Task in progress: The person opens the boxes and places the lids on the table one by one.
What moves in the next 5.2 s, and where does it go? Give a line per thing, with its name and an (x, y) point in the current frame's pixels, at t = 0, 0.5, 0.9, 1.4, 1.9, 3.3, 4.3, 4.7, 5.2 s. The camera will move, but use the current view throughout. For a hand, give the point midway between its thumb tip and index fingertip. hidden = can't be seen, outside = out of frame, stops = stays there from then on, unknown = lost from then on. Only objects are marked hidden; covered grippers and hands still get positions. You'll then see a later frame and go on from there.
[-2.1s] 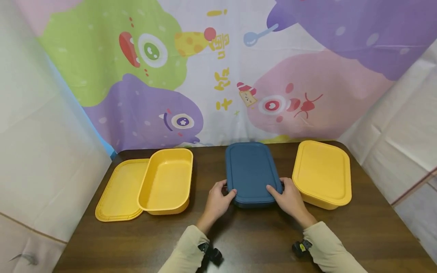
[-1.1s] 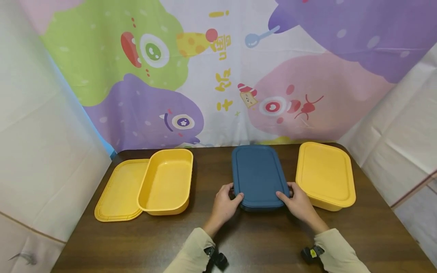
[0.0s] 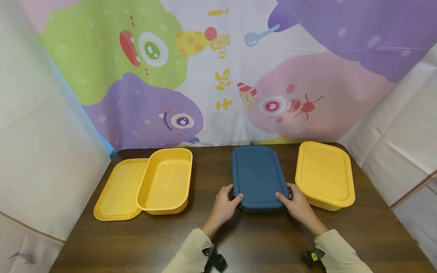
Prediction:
left hand: (236, 186) (236, 186) (236, 184) (247, 184) (263, 197) (264, 203) stops

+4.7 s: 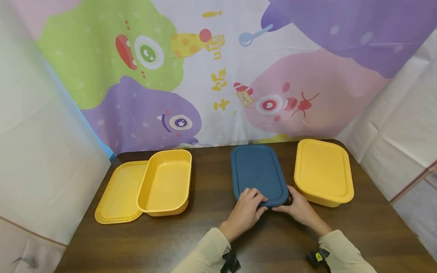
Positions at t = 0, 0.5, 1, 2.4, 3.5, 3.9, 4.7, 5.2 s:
dark blue plastic box: (259, 188) (259, 188) (259, 188) (264, 190) (262, 181) (260, 179) stops
dark blue plastic lid: (258, 174) (259, 174) (259, 174) (256, 164) (247, 155) (242, 153) (228, 152) (225, 158)
left hand: (263, 201) (264, 201) (264, 199) (257, 188) (244, 177) (237, 174) (223, 171) (218, 172)

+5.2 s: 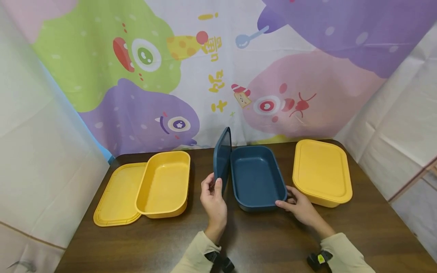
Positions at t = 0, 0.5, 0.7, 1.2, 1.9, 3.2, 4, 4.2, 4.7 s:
dark blue plastic lid: (223, 159) (222, 162) (222, 162) (221, 165) (216, 171) (213, 176) (213, 179) stops
left hand: (216, 174) (216, 176) (216, 177) (217, 180) (216, 188) (212, 196) (211, 203) (210, 204) (207, 205)

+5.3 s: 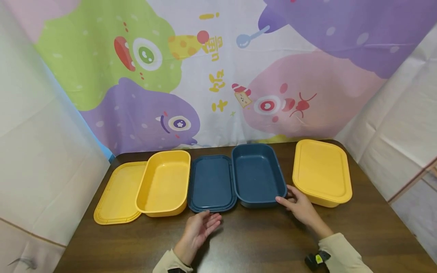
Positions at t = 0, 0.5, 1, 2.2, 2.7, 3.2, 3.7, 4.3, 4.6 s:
left hand: (211, 207) (213, 210) (220, 201) (232, 187) (234, 185) (242, 182) (254, 177) (273, 178) (280, 180)
right hand: (274, 188) (274, 188) (274, 189) (278, 193) (279, 191) (283, 187) (290, 180) (306, 175) (312, 175)

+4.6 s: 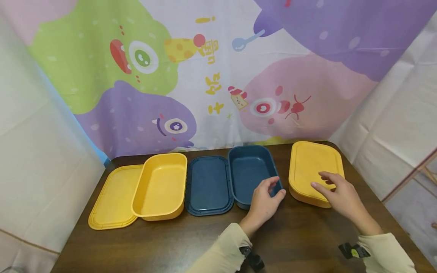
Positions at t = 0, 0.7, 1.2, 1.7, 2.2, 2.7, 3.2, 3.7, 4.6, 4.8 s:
left hand: (277, 181) (294, 195) (295, 201) (291, 199) (291, 195) (291, 193) (292, 191) (292, 189) (291, 193) (291, 195)
right hand: (308, 176) (318, 180) (326, 182) (332, 182) (332, 184) (331, 188) (331, 188) (331, 188) (329, 186) (328, 186)

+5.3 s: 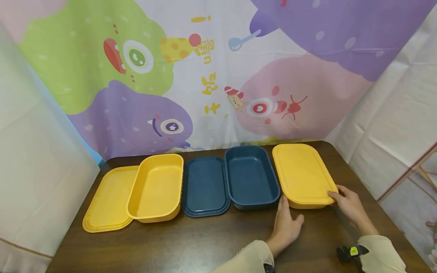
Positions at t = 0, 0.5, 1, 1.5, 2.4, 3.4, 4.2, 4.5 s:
right hand: (321, 185) (322, 185) (322, 186) (327, 182) (299, 190) (298, 199) stops

